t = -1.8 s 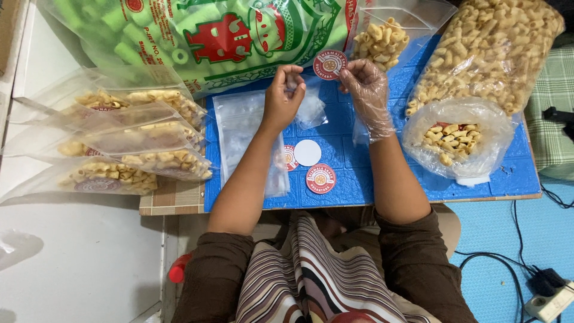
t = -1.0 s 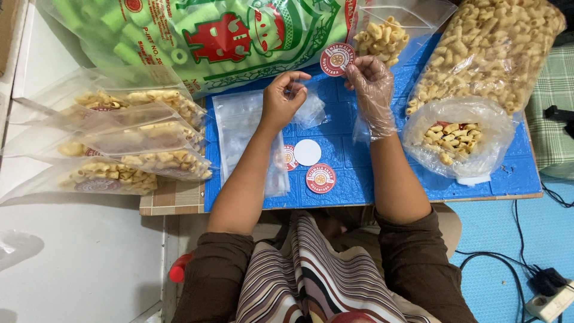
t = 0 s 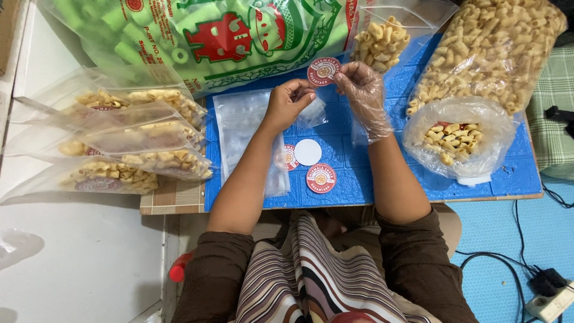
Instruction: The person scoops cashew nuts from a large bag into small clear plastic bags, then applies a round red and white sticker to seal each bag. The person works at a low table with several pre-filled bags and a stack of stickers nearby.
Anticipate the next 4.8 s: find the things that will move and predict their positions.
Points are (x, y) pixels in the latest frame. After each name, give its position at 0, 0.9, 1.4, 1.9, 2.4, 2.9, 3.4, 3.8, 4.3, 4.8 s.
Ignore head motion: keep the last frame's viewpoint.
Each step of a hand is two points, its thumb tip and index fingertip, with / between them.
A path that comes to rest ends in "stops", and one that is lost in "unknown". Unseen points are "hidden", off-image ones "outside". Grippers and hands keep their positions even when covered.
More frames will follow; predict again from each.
round red and white sticker: (324, 71) (324, 76) (320, 85) (313, 94) (323, 80) (317, 80) (316, 85) stops
left hand: (314, 96)/(316, 87) (315, 95)/(315, 84) (313, 94)/(313, 84) (319, 94)/(317, 78) (316, 93)/(311, 70) stops
right hand: (336, 74)/(339, 72) (333, 80)/(338, 79) (327, 82)/(329, 76) (324, 85)/(324, 81) (335, 71)/(338, 66) (329, 76)/(335, 74) (329, 81)/(330, 78) (329, 78)/(329, 73) (327, 83)/(327, 71) (325, 85)/(328, 67)

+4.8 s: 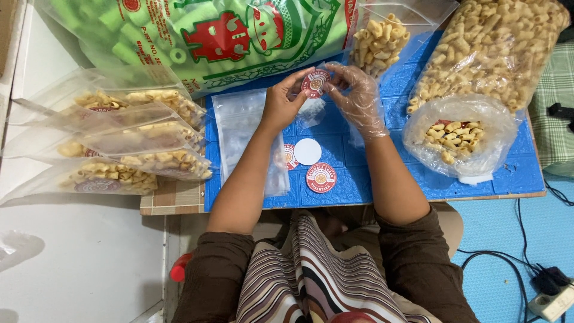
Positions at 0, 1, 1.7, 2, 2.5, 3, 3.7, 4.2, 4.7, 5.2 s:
left hand: (310, 91)/(312, 68) (309, 93)/(313, 69) (308, 93)/(314, 70) (309, 94)/(315, 71) (309, 94)/(316, 72) (310, 94)/(317, 71) (307, 91)/(315, 71) (308, 91)/(315, 74) (309, 90)/(313, 71) (308, 85)/(292, 51)
right hand: (325, 83)/(327, 65) (325, 82)/(324, 78) (327, 81)/(325, 76) (322, 84)/(325, 76) (319, 85)/(325, 76) (320, 84)/(326, 81) (329, 80)/(325, 75) (323, 81)/(325, 76) (319, 85)/(325, 80) (325, 84)/(328, 85)

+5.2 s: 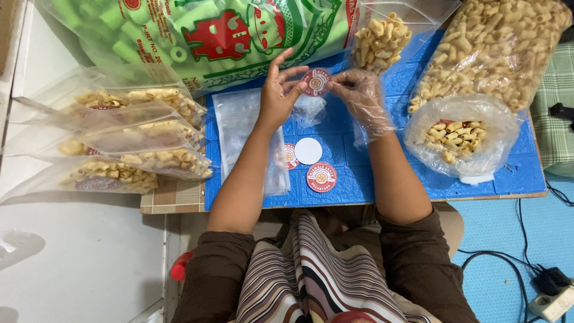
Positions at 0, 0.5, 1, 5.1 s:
round red and white sticker: (316, 82) (307, 86) (305, 88) (391, 25)
left hand: (308, 85)/(293, 52) (314, 88)/(307, 64) stops
right hand: (326, 84)/(329, 85) (321, 92)/(324, 87) (315, 94)/(319, 89) outside

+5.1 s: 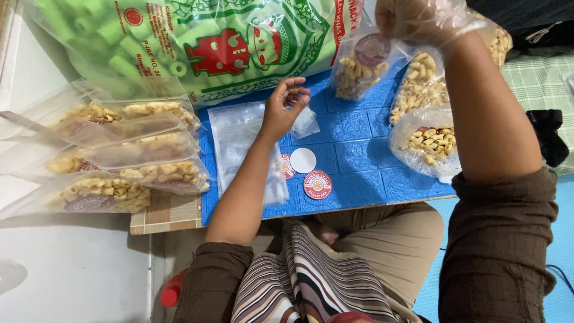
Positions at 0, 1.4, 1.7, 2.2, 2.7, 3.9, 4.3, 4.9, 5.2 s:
round red and white sticker: (372, 49) (335, 84) (328, 96) (329, 103) (322, 111) (319, 110) (288, 79) (283, 72) (275, 70)
small clear zip bag of snacks: (361, 65) (318, 99) (317, 101) (322, 101) (321, 102) (319, 99) (290, 76) (282, 70) (276, 65)
left hand: (309, 98)/(302, 80) (323, 113)/(311, 95) (321, 112)/(313, 91) (321, 138)/(313, 79) (322, 132)/(318, 88) (323, 129)/(316, 88) (304, 97)/(293, 78) (305, 100)/(286, 70) (297, 109)/(270, 61)
right hand: (388, 17)/(384, 18) (349, 53)/(340, 63) (349, 81)/(331, 80) (343, 88)/(339, 82) (341, 87)/(345, 82) (340, 91)/(330, 88) unknown

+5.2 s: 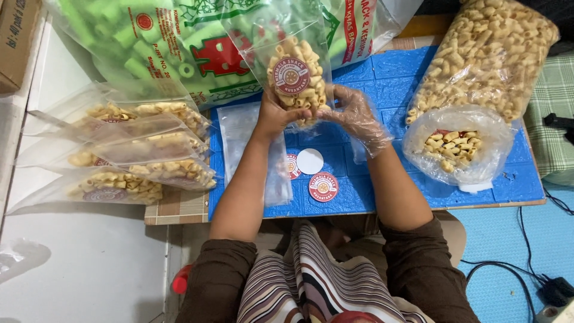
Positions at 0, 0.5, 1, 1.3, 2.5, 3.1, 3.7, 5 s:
round red and white sticker: (291, 76) (299, 68) (310, 101) (317, 108) (320, 114) (315, 112) hidden (306, 98)
small clear zip bag of snacks: (292, 70) (299, 66) (309, 95) (321, 97) (324, 102) (324, 99) (325, 98) (303, 90)
left hand: (312, 115)/(286, 66) (315, 118)/(284, 65) (316, 109)/(303, 73) (324, 128)/(312, 88) (333, 124)/(328, 93) (333, 126)/(328, 89) (335, 126)/(328, 85) (314, 103)/(296, 66)
right hand: (310, 116)/(315, 90) (313, 115)/(318, 89) (312, 119)/(319, 90) (330, 99)/(352, 54) (330, 99)/(342, 93) (332, 111)/(344, 102) (336, 117)/(345, 108) (303, 105)/(306, 85)

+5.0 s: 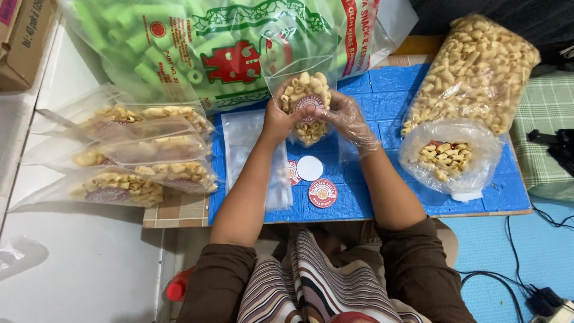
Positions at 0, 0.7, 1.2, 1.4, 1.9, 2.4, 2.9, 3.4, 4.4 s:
round red and white sticker: (309, 109) (317, 90) (318, 92) (323, 97) (321, 110) (321, 125) stops
small clear zip bag of snacks: (306, 100) (315, 81) (318, 83) (324, 87) (322, 101) (321, 109) stops
left hand: (316, 113)/(299, 78) (318, 126)/(305, 88) (318, 118)/(309, 87) (322, 123)/(314, 93) (317, 117)/(310, 90) (316, 113)/(309, 84) (333, 102)/(326, 84) (327, 94)/(324, 88) (309, 94)/(313, 91)
right hand: (306, 114)/(309, 96) (307, 116)/(319, 86) (312, 110)/(321, 87) (316, 104)/(327, 92) (329, 101)/(331, 77) (324, 104)/(325, 87) (334, 97)/(340, 89) (334, 96)/(340, 93) (355, 88)/(354, 92)

